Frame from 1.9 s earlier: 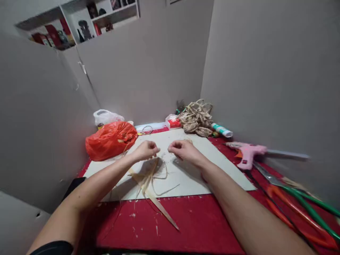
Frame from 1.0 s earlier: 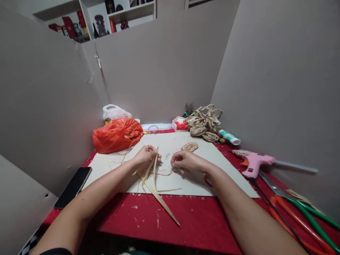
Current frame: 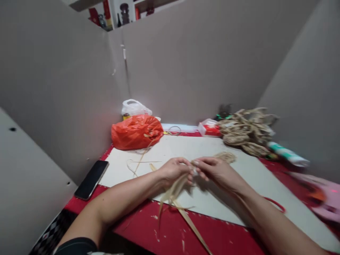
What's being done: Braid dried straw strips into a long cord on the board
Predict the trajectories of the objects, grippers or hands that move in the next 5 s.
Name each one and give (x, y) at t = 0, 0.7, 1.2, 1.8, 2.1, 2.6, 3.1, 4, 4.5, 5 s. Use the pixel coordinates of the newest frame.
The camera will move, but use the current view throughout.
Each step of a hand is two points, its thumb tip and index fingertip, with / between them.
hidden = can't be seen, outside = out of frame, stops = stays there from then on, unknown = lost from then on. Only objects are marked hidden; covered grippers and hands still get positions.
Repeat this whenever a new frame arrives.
bunch of dried straw strips: (176, 187) (180, 184) (177, 175) (175, 180) (172, 179) (183, 185) (180, 183) (176, 190) (177, 190) (177, 187)
left hand: (197, 170)/(192, 166) (195, 167)/(192, 168) (187, 155)/(183, 156) (192, 159)/(187, 160) (188, 154)/(183, 156) (203, 168)/(196, 168) (204, 171)/(197, 173) (191, 164)/(190, 169) (204, 169)/(203, 172) (193, 160)/(191, 164)
right hand: (194, 164)/(195, 169) (194, 162)/(193, 164) (200, 158)/(198, 161) (201, 165)/(202, 167) (211, 164)/(211, 167) (203, 168)/(201, 172) (210, 170)/(209, 172) (198, 174)/(201, 182) (204, 166)/(206, 175) (196, 171)/(195, 177)

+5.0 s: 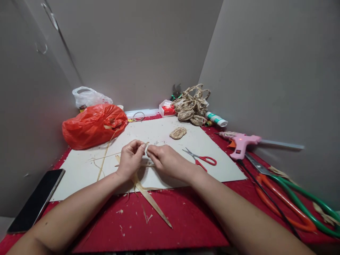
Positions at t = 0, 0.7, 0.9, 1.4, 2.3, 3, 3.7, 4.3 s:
bunch of dried straw strips: (135, 176) (131, 176) (132, 176) (132, 170) (134, 163) (136, 167) stops
left hand: (146, 145)/(146, 149) (151, 148)/(151, 152) (152, 150)/(150, 154) (140, 140)/(138, 143) (143, 141)/(141, 142) (151, 145)/(148, 147) (152, 145)/(149, 149) (151, 144)/(148, 145)
right hand: (150, 154)/(151, 160) (159, 144)/(161, 151) (167, 136)/(167, 142) (173, 129)/(175, 134) (159, 150)/(159, 155) (165, 133)/(162, 133) (153, 153)/(152, 153) (157, 155)/(158, 157)

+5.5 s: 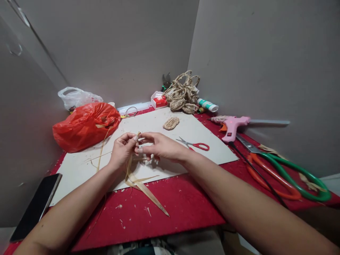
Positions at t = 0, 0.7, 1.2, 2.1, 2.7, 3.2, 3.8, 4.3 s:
bunch of dried straw strips: (130, 164) (129, 164) (123, 176) (126, 171) (131, 166) (127, 174) (128, 171) (128, 176)
left hand: (139, 137)/(137, 139) (137, 137)/(136, 138) (129, 138)/(131, 142) (133, 136)/(132, 139) (141, 141)/(143, 137) (139, 141)/(142, 137) (139, 138)/(142, 138) (140, 141)/(141, 143)
right hand: (139, 150)/(134, 141) (136, 150)/(137, 147) (138, 150)/(139, 151) (146, 139)/(148, 144) (140, 141)/(141, 143) (141, 140)/(145, 149) (141, 137)/(151, 148) unknown

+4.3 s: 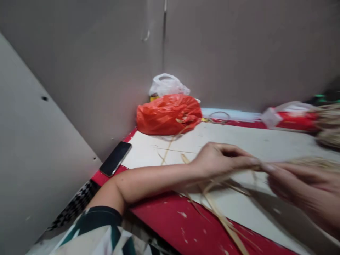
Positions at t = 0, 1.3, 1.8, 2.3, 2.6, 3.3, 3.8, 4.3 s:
bunch of dried straw strips: (209, 190) (251, 203) (285, 212) (257, 207) (263, 206) (274, 212) (271, 210) (271, 210)
left hand: (262, 163)/(255, 164) (268, 155)/(267, 153) (267, 156)/(262, 156) (261, 162)/(249, 159) (256, 165)/(251, 166) (265, 161)/(251, 160) (273, 164)/(256, 160) (272, 166)/(256, 161)

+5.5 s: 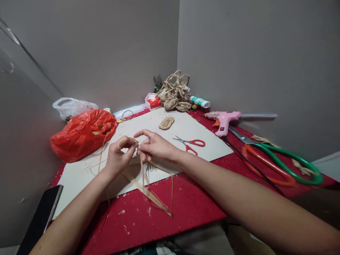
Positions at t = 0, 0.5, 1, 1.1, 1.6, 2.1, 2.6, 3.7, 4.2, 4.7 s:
bunch of dried straw strips: (144, 170) (148, 168) (136, 167) (131, 168) (129, 174) (128, 178) (127, 179) (125, 191) (125, 189) (125, 194)
left hand: (136, 147)/(136, 147) (137, 146)/(134, 147) (137, 146)/(133, 146) (136, 145)/(132, 146) (136, 148)/(134, 149) (136, 149)/(135, 150) (135, 149)/(136, 151) (133, 155)/(134, 157) stops
right hand: (139, 149)/(134, 140) (138, 141)/(131, 140) (138, 140)/(137, 142) (138, 140)/(138, 142) (137, 144)/(134, 144) (139, 146)/(138, 146) (138, 146)/(138, 147) (135, 149)/(135, 149) (135, 150)/(133, 151) (137, 152)/(138, 155)

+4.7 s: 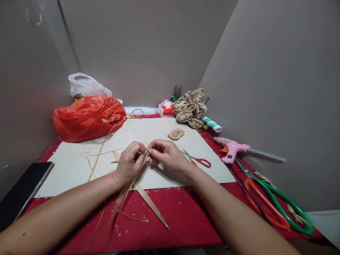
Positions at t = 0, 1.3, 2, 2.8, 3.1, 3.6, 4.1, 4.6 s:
bunch of dried straw strips: (126, 190) (126, 190) (132, 184) (129, 179) (124, 185) (124, 187) (126, 183) (137, 168)
left hand: (144, 154)/(145, 156) (143, 155)/(143, 157) (145, 153)/(144, 154) (146, 150)/(142, 153) (142, 152)/(142, 155) (144, 151)/(140, 153) (140, 146)/(138, 149) (142, 146)/(139, 151)
right hand: (148, 151)/(148, 154) (147, 155)/(144, 153) (149, 152)/(149, 155) (149, 151)/(150, 153) (148, 155)/(146, 157) (145, 159)/(144, 163) (149, 160)/(151, 161) (153, 145)/(156, 146)

